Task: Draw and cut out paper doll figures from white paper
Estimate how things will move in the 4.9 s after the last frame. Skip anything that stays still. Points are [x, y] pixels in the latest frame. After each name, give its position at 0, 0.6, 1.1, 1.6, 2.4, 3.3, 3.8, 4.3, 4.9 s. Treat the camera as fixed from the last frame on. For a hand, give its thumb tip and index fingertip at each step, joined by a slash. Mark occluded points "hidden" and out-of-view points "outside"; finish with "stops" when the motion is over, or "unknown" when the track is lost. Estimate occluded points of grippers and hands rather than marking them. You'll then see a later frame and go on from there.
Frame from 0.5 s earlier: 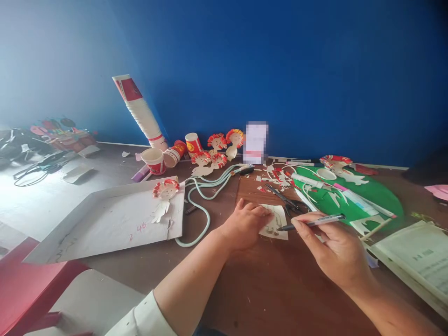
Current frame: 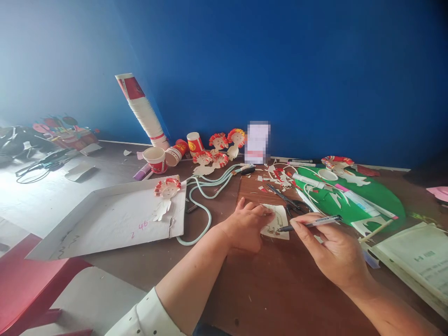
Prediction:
black and grey pen: [311, 223] [309, 223] [309, 224] [309, 224] [308, 224] [299, 226] [296, 224] stops
left hand: [258, 239]/[279, 217] [268, 229]/[279, 219] [271, 229]/[280, 220] [269, 230]/[278, 220] [272, 235]/[279, 220] [275, 236]/[279, 219] stops
right hand: [298, 225]/[294, 223] [298, 225]/[294, 223] [296, 224]/[292, 222] [297, 225]/[294, 222] [296, 225]/[292, 222] [288, 227]/[282, 224] [285, 226]/[282, 224] stops

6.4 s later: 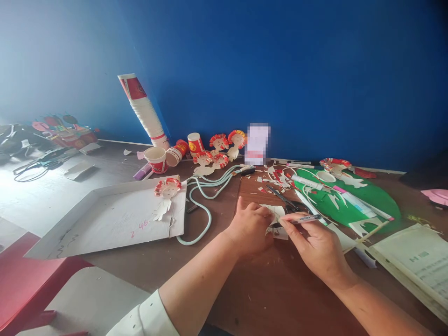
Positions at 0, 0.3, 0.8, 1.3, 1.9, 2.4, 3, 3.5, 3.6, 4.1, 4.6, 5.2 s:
left hand: [273, 236]/[278, 221] [273, 236]/[276, 221] [272, 237]/[278, 221] [271, 238]/[279, 221] [270, 239]/[277, 222] [271, 239]/[280, 206] [270, 238]/[279, 203] stops

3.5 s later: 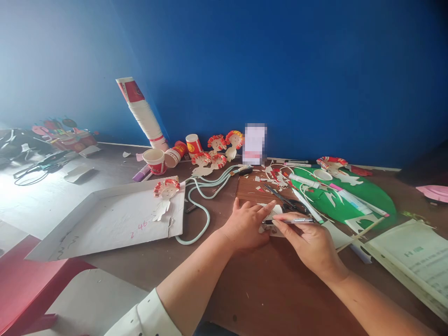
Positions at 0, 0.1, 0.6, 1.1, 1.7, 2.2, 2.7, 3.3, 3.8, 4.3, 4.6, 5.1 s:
right hand: [278, 222]/[273, 219] [279, 222]/[275, 218] [281, 219]/[276, 217] [281, 220]/[276, 215] [280, 220]/[276, 216] [279, 221]/[275, 216] [280, 219]/[275, 215] [282, 216]/[278, 216] [282, 213]/[279, 212] [281, 215]/[277, 212] [278, 224]/[272, 216] [278, 224]/[272, 217]

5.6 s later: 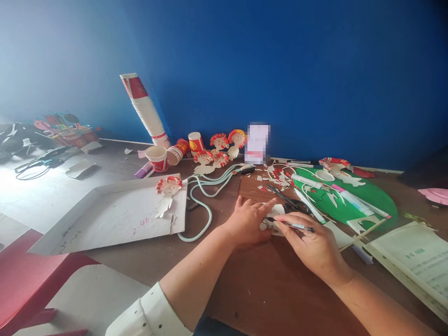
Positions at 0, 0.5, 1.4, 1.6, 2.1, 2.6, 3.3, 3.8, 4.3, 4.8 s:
black and grey pen: [290, 224] [315, 216] [302, 217] [301, 217] [302, 218] [302, 218] [300, 220] [301, 218] [300, 223] [291, 223]
right hand: [281, 223]/[277, 218] [299, 214]/[298, 211] [290, 216]/[287, 213] [290, 216]/[286, 214] [292, 216]/[288, 215] [293, 217]/[289, 217] [289, 218]/[286, 217] [290, 216]/[288, 216] [289, 222]/[285, 218] [281, 222]/[277, 218]

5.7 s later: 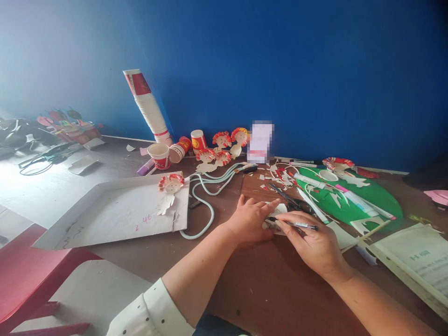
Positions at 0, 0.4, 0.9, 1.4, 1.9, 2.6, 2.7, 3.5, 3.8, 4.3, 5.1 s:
black and grey pen: [293, 223] [291, 223] [294, 219] [290, 219] [291, 220] [291, 221] [291, 221] [297, 234] [293, 226] [288, 229] [288, 228]
left hand: [273, 234]/[282, 201] [273, 234]/[282, 201] [272, 233]/[281, 199] [271, 233]/[280, 199] [271, 233]/[280, 199] [272, 233]/[280, 199] [272, 233]/[280, 199] [274, 234]/[280, 199] [273, 233]/[280, 199] [262, 214]/[271, 208] [270, 231]/[277, 225]
right hand: [283, 222]/[277, 216] [281, 222]/[275, 217] [284, 219]/[280, 214] [282, 217]/[276, 211] [282, 219]/[277, 215] [282, 220]/[276, 216] [282, 220]/[277, 216] [297, 226]/[282, 211] [296, 225]/[281, 210] stops

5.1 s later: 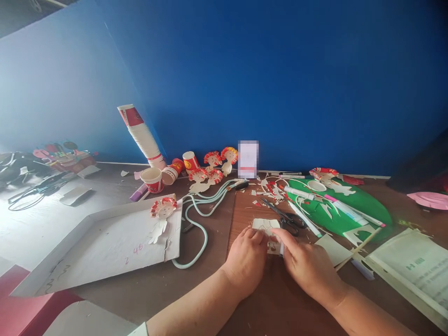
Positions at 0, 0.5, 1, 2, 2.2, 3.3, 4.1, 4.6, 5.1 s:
black and grey pen: [282, 245] [306, 218] [285, 221] [279, 224] [279, 223] [276, 223] [278, 221] [280, 219] [281, 217]
right hand: [287, 243]/[272, 230] [292, 218]/[285, 206] [275, 224]/[273, 219] [272, 225]/[270, 223] [272, 224]/[269, 223] [271, 224]/[267, 223] [272, 222]/[268, 221] [273, 220]/[272, 219] [274, 219]/[273, 218]

